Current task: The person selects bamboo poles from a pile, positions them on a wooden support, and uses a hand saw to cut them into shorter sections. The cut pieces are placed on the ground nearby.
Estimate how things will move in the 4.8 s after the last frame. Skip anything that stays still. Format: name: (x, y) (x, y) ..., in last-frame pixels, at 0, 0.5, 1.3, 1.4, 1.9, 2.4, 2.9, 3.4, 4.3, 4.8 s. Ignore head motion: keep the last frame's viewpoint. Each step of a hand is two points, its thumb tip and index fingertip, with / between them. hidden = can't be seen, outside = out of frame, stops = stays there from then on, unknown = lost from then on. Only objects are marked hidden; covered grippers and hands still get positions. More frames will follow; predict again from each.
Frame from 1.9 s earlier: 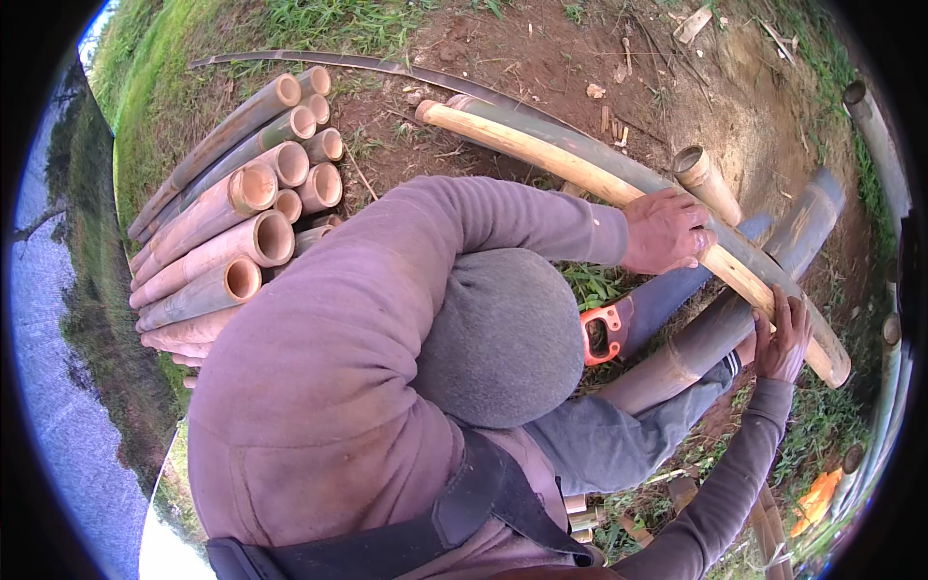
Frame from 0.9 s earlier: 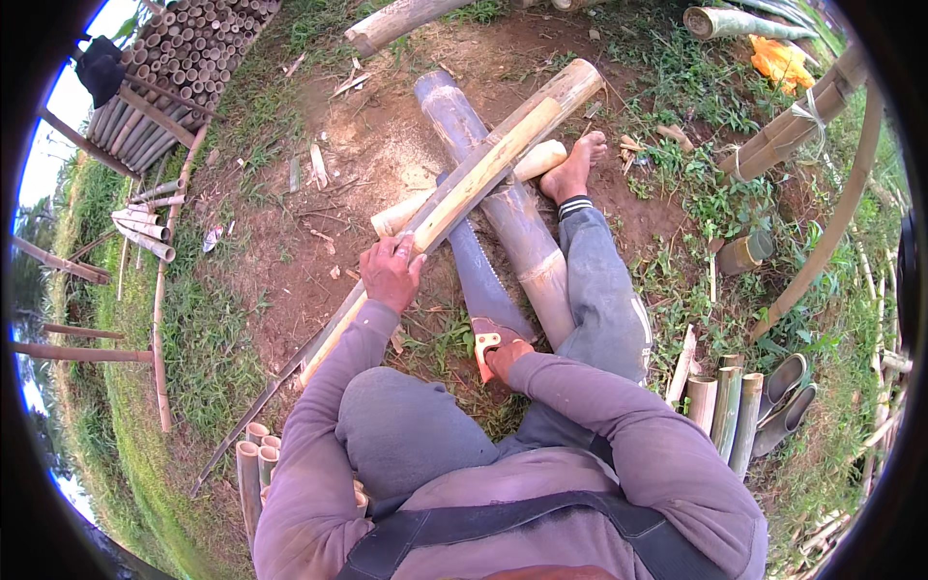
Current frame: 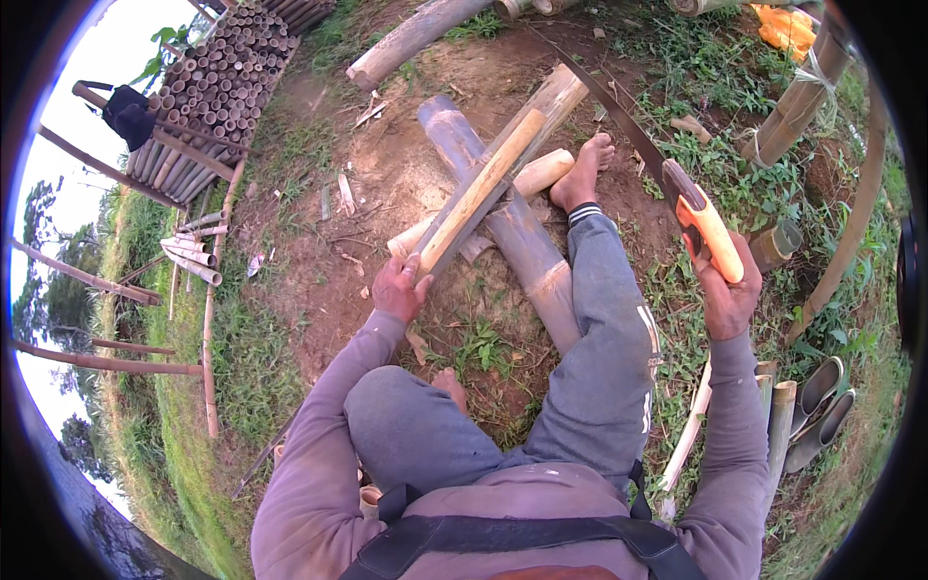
hand saw with orange handle: (655, 162) (603, 152) (585, 136) (606, 153) (638, 149) (661, 238) (548, 217) (543, 212) (531, 192) (551, 194)
thick green bamboo pole: (461, 235) (447, 227) (445, 226) (445, 229) (453, 239) (453, 241) (432, 254) (432, 250) (438, 249) (431, 257)
thin split bamboo strip: (434, 251) (434, 266) (434, 267) (437, 266) (341, 270) (332, 291) stops
left hand: (428, 282)/(417, 259) (428, 288)/(417, 262) (428, 287)/(416, 261) (429, 287)/(418, 261) (338, 292)/(324, 270) (430, 297)/(411, 250) (395, 307)/(379, 258) (487, 229)/(477, 178) (492, 222)/(475, 182) (468, 244)/(456, 204)
right hand: (702, 258)/(706, 231) (659, 205)/(664, 196) (648, 183)/(648, 178) (662, 201)/(662, 195) (700, 215)/(699, 216) (717, 322)/(717, 315) (615, 290)/(626, 286) (607, 280)/(624, 265) (609, 249)/(620, 217) (637, 254)/(649, 229)

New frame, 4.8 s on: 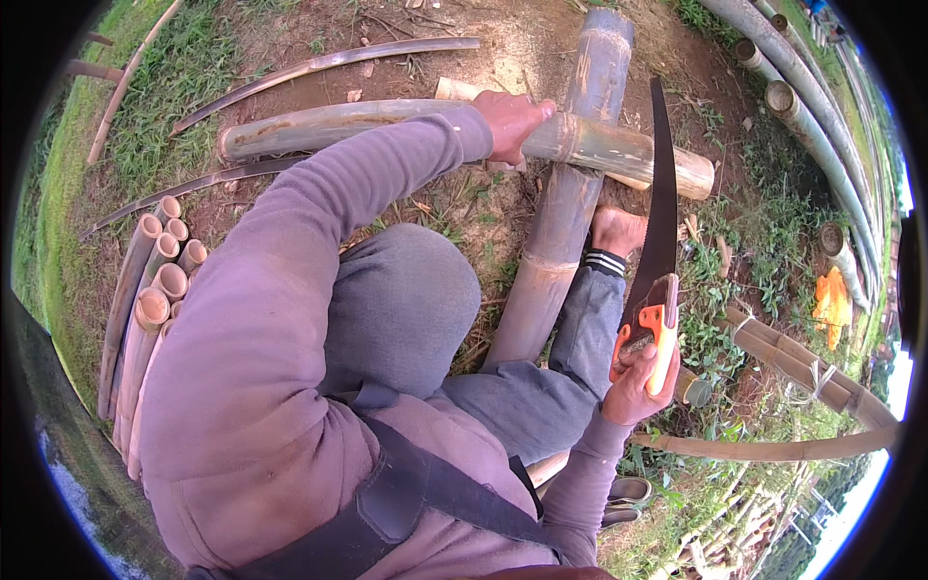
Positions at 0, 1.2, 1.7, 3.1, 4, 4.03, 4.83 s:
hand saw with orange handle: (660, 246) (645, 235) (573, 212) (563, 225) (559, 144) (559, 144) (562, 130)
thick green bamboo pole: (457, 119) (464, 120) (413, 120) (399, 120) (398, 122) (399, 121) (404, 115)
left hand: (516, 155)/(542, 110) (481, 150)/(505, 98) (424, 142)/(437, 95) (431, 142)/(443, 96) (438, 140)/(439, 86) (432, 137)/(432, 84) (404, 143)/(410, 95)
right hand: (652, 345)/(669, 330) (641, 328)/(664, 310) (564, 319)/(588, 304) (554, 331)/(554, 334) (557, 245)/(576, 234) (561, 240)/(580, 230) (562, 216)/(574, 227)

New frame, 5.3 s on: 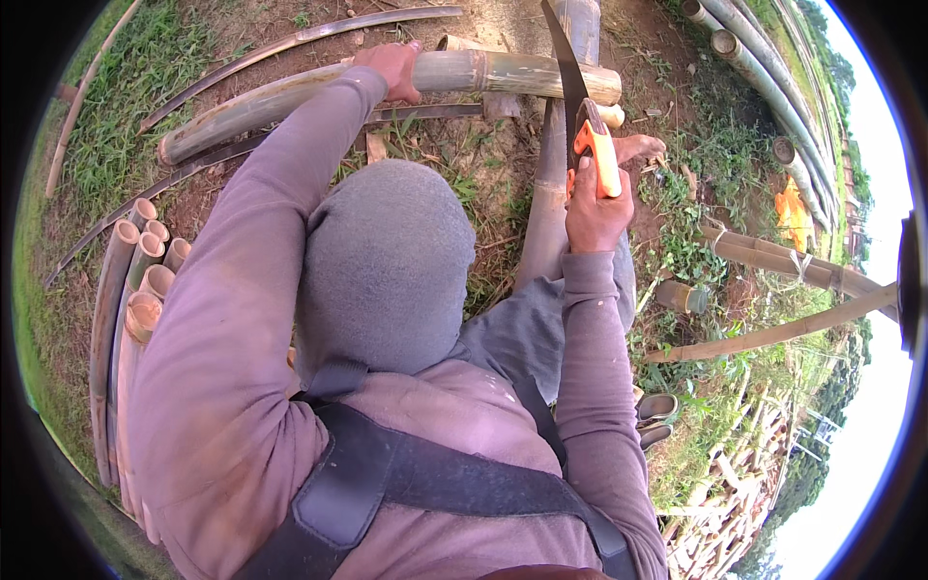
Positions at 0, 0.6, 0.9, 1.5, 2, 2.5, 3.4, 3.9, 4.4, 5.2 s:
hand saw with orange handle: (576, 94) (576, 97) (579, 142) (578, 111) (574, 79) (569, 66) (583, 137) (575, 125) stops
right hand: (584, 160)/(589, 165) (593, 161)/(595, 169) (594, 212)/(596, 218) (600, 192)/(600, 203) (603, 149)/(603, 158) (600, 136)/(598, 147) (609, 200)/(606, 208) (603, 186)/(602, 194) (608, 191)/(606, 200) (602, 198)/(601, 206)

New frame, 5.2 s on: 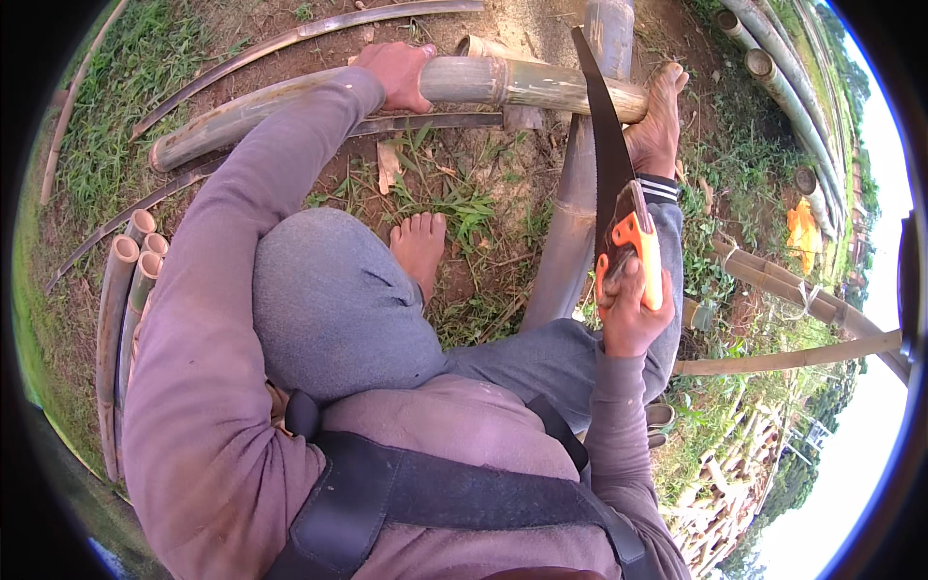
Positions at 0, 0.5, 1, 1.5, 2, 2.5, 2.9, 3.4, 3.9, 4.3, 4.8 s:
hand saw with orange handle: (613, 167) (612, 169) (617, 175) (623, 184) (609, 108) (613, 194) (611, 152) (609, 171) (607, 176) (604, 116) (600, 111)
left hand: (423, 100)/(426, 49) (422, 103)/(425, 53) (422, 105)/(427, 53) (421, 110)/(425, 59) (424, 101)/(438, 60) (437, 97)/(440, 54) stops
right hand: (632, 249)/(629, 256) (626, 246)/(624, 252) (631, 261)/(629, 263) (641, 270)/(640, 272) (614, 183)/(614, 188) (626, 284)/(622, 287) (624, 230)/(621, 234) (624, 251)/(622, 252) (621, 257)/(617, 260) (619, 190)/(617, 199) (613, 183)/(612, 184)

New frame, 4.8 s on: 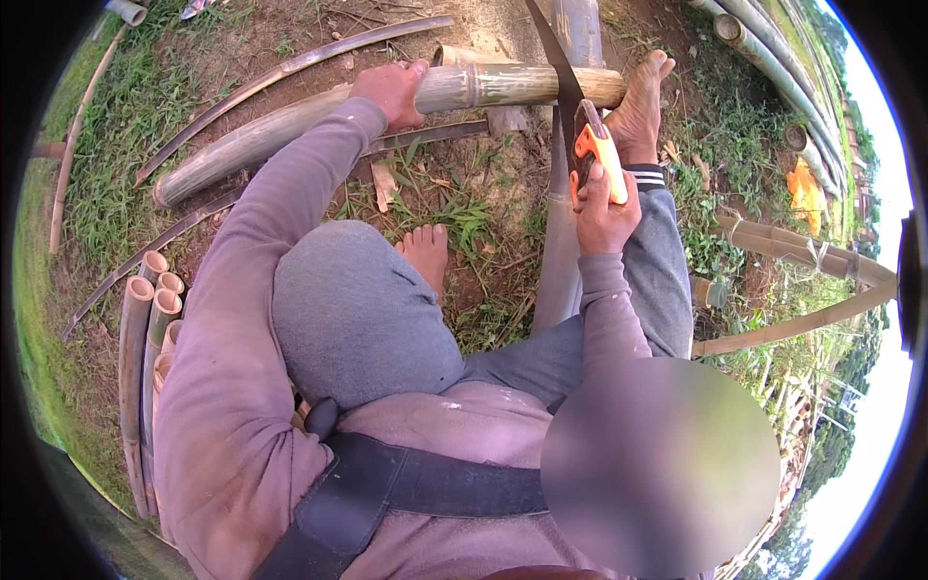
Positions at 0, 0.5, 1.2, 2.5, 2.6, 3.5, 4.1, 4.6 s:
hand saw with orange handle: (571, 94) (571, 83) (573, 66) (572, 112) (570, 83) (590, 167) (572, 75) (565, 75)
right hand: (596, 161)/(597, 163) (590, 156)/(592, 159) (599, 136)/(600, 150) (599, 182)/(599, 190) (592, 149)/(593, 157) (612, 254)/(613, 255) (594, 142)/(594, 148) (588, 130)/(590, 138)

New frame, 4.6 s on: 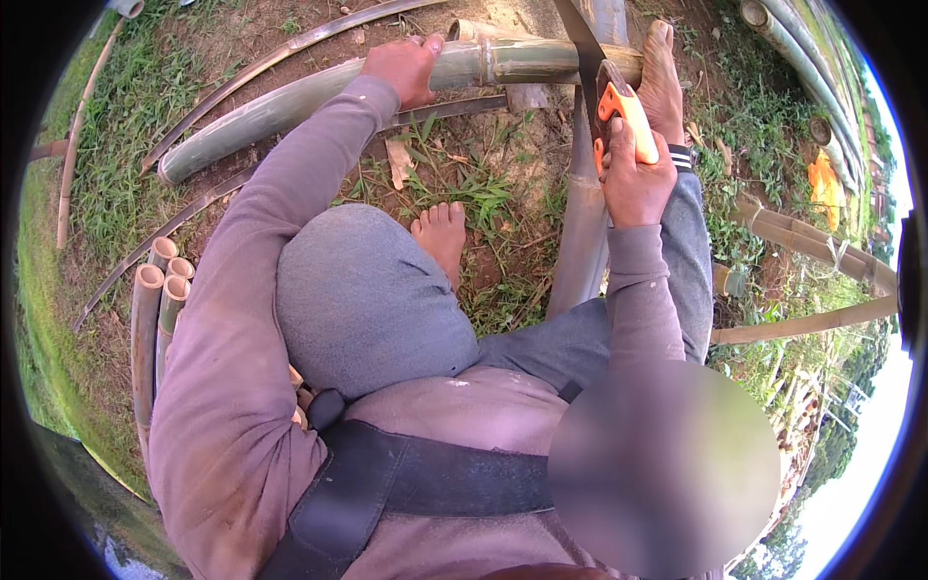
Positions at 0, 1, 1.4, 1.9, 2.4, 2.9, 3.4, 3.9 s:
hand saw with orange handle: (592, 61) (607, 140) (604, 114) (591, 59) (584, 37) (606, 128) (597, 78) (590, 70)
right hand: (615, 120)/(616, 128) (631, 224)/(628, 228) (628, 202)/(628, 209) (611, 129)/(613, 133) (625, 87)/(632, 92) (636, 212)/(636, 216) (624, 160)/(622, 168) (603, 146)/(607, 150)

